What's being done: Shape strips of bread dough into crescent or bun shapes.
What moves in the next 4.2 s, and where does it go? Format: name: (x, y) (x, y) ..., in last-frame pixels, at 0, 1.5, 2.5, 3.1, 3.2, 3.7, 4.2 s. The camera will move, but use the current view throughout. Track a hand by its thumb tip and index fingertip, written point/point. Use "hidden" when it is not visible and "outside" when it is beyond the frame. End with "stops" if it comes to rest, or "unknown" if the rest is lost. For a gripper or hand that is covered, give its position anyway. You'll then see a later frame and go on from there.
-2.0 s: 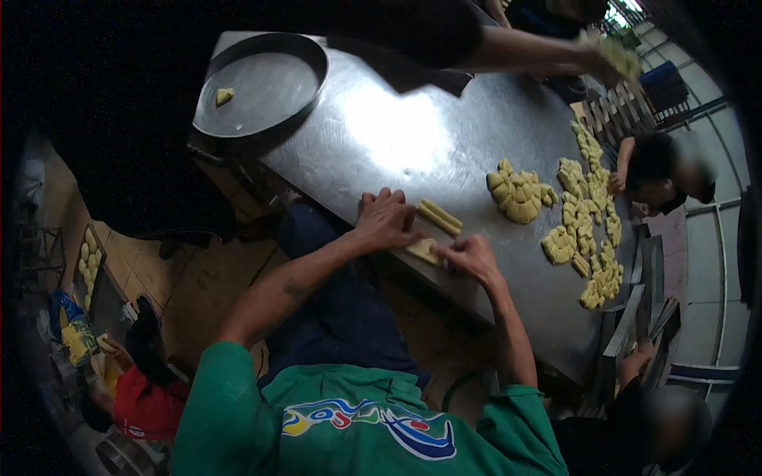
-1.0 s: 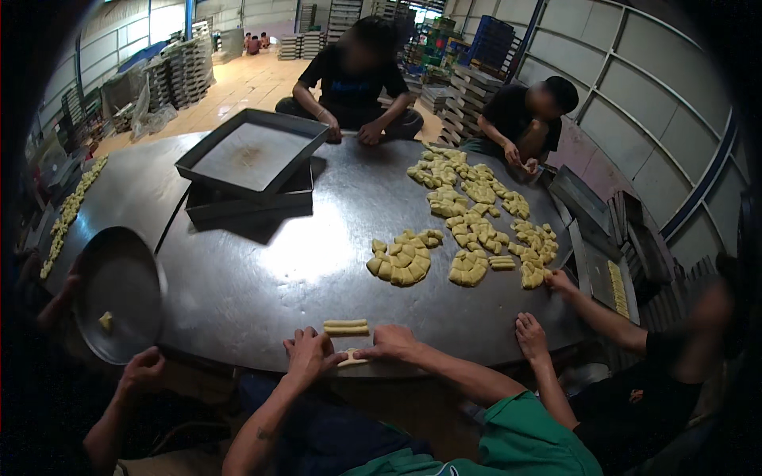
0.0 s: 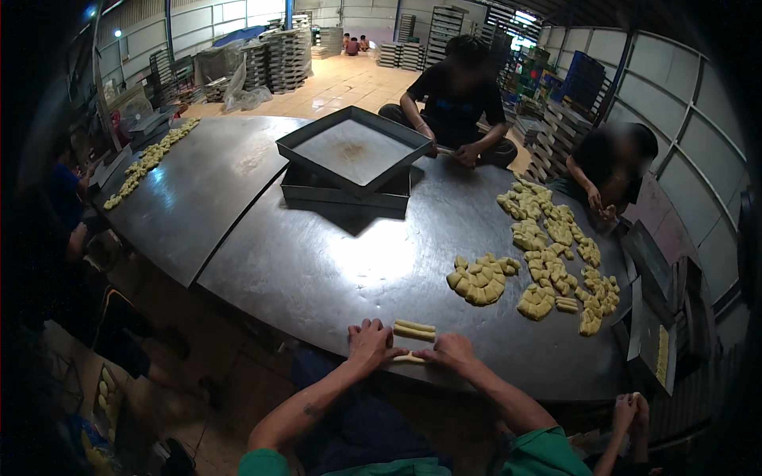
yellow dough strip: (410, 358) (422, 322) (419, 321) (416, 321) (413, 325) (454, 334) (509, 330)
bunch of yellow dough strips: (414, 330) (414, 330) (414, 330) (413, 329) (410, 331) (451, 342) (507, 338)
left hand: (406, 353)/(388, 344) (394, 325)/(396, 321) (394, 322)/(400, 312) (406, 338)/(408, 317) (404, 340)/(406, 320) (425, 340)/(428, 336) (411, 342)/(415, 341)
right hand: (414, 355)/(440, 351) (439, 327)/(438, 323) (441, 327)/(437, 320) (417, 340)/(423, 321) (419, 344)/(424, 327) (475, 330)/(473, 328) (522, 325)/(523, 326)

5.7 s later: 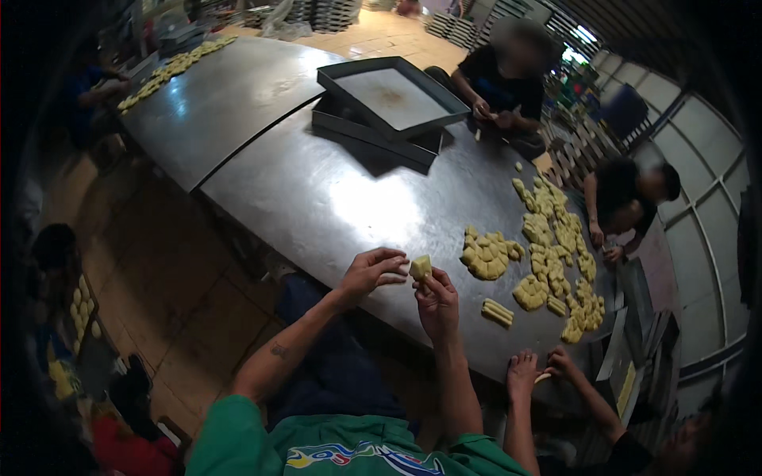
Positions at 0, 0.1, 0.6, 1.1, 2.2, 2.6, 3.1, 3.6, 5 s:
yellow dough piece: (420, 268) (399, 273) (401, 292) (395, 304) (389, 296) (390, 301) (384, 298) (395, 298) (388, 292)
left hand: (405, 268)/(409, 254) (390, 272)/(395, 266) (396, 293)/(398, 288) (394, 301)/(395, 301) (386, 299)/(371, 287) (382, 303)/(367, 289) (378, 294)/(365, 283) (385, 299)/(366, 282) (381, 286)/(360, 274)
right hand: (426, 277)/(420, 271) (411, 280)/(409, 270) (405, 294)/(401, 290) (400, 299)/(398, 303) (391, 300)/(410, 311) (395, 312)/(418, 314) (396, 303)/(422, 317) (396, 304)/(422, 308) (396, 290)/(428, 301)

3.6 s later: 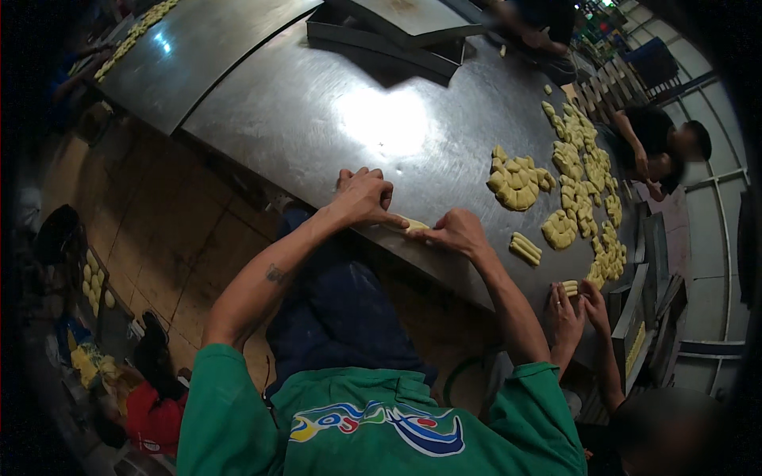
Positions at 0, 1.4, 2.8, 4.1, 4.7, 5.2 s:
yellow dough piece: (414, 227) (406, 221) (411, 218) (416, 202) stops
yellow dough piece: hidden hidden hidden (429, 179) (415, 206) (417, 235)
left hand: (402, 228)/(381, 208) (398, 213)/(373, 199) (391, 216)/(390, 205) (400, 170)/(402, 171) (411, 209)/(413, 201) (415, 224)/(415, 223)
right hand: (415, 234)/(444, 238) (415, 217)/(451, 230) (432, 226)/(434, 220) (443, 171)/(436, 165) (420, 210)/(414, 205) (427, 219)/(428, 210)

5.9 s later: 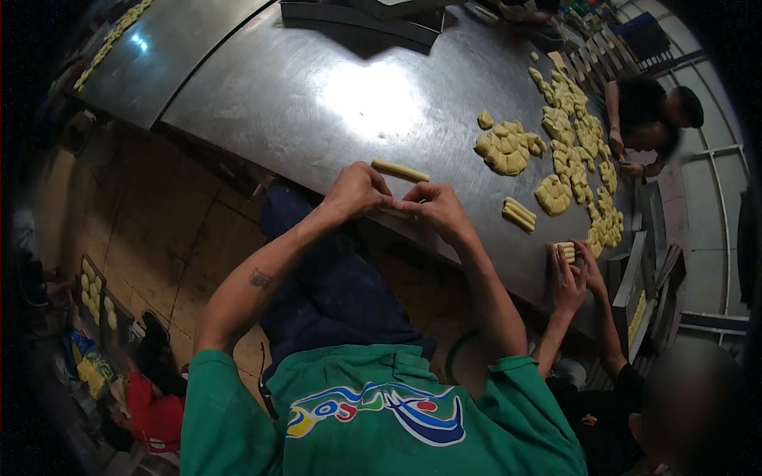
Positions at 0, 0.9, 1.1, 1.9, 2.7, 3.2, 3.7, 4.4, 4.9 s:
left hand: (395, 203)/(384, 199) (384, 212)/(361, 198) (391, 211)/(364, 195) (386, 188)/(355, 186) (381, 199)/(355, 192) (381, 197)/(355, 187) (379, 193)/(351, 181) (384, 184)/(357, 177) (368, 194)/(367, 187)
right hand: (399, 201)/(403, 208) (400, 215)/(426, 227) (397, 221)/(428, 221) (391, 196)/(421, 199) (401, 209)/(433, 217) (401, 203)/(433, 214) (393, 197)/(433, 201) (405, 195)/(431, 205) (419, 202)/(422, 199)

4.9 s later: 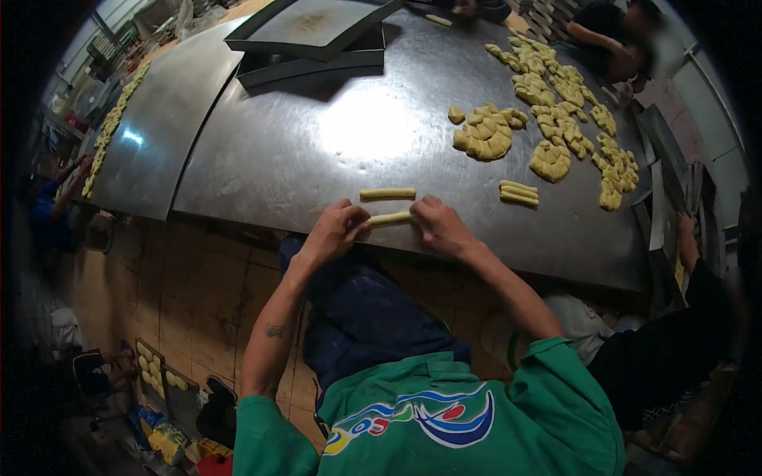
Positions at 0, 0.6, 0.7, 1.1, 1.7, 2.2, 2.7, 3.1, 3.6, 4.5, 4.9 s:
yellow dough piece: (389, 218) (387, 185) stops
yellow dough piece: hidden hidden hidden hidden hidden hidden (376, 195) (380, 196) (396, 214) (403, 230) (399, 230)
left hand: (365, 224)/(364, 217) (357, 186)/(359, 182) (357, 186)/(359, 182) (365, 186)/(367, 178) (362, 185)/(363, 178) (360, 181)/(357, 179) (368, 191)/(372, 182) (372, 199)/(374, 189) (393, 212)/(395, 213) (392, 228)/(375, 223) (388, 232)/(368, 227)
right hand: (414, 215)/(417, 212) (414, 182)/(412, 177) (413, 182)/(410, 178) (415, 187)/(411, 182) (415, 185)/(417, 181) (437, 130)/(443, 129) (389, 194)/(387, 187) (394, 197)/(388, 187) (403, 203)/(399, 207) (411, 225)/(428, 235) (409, 230)/(436, 234)

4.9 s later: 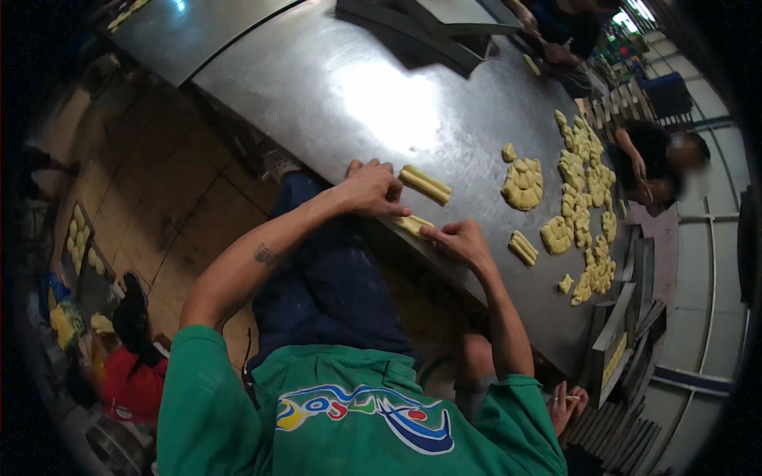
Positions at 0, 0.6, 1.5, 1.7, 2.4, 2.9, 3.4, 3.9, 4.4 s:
yellow dough piece: (414, 225) (419, 224) (417, 220) (415, 221) (417, 218) (414, 213) (416, 212) (435, 176) (427, 172)
left hand: (406, 222)/(387, 206) (409, 229)/(393, 206) (417, 212)/(390, 196) (419, 220)/(395, 197) (409, 209)/(386, 194) (411, 205)/(387, 189) (404, 196)/(387, 188) (412, 171)/(416, 167) (408, 163)/(413, 159)
right hand: (424, 230)/(441, 246) (424, 238)/(445, 246) (425, 223)/(454, 232) (422, 222)/(452, 227) (424, 218)/(458, 231) (424, 208)/(453, 226) (438, 209)/(449, 225) (450, 192)/(451, 187) (447, 185)/(447, 180)

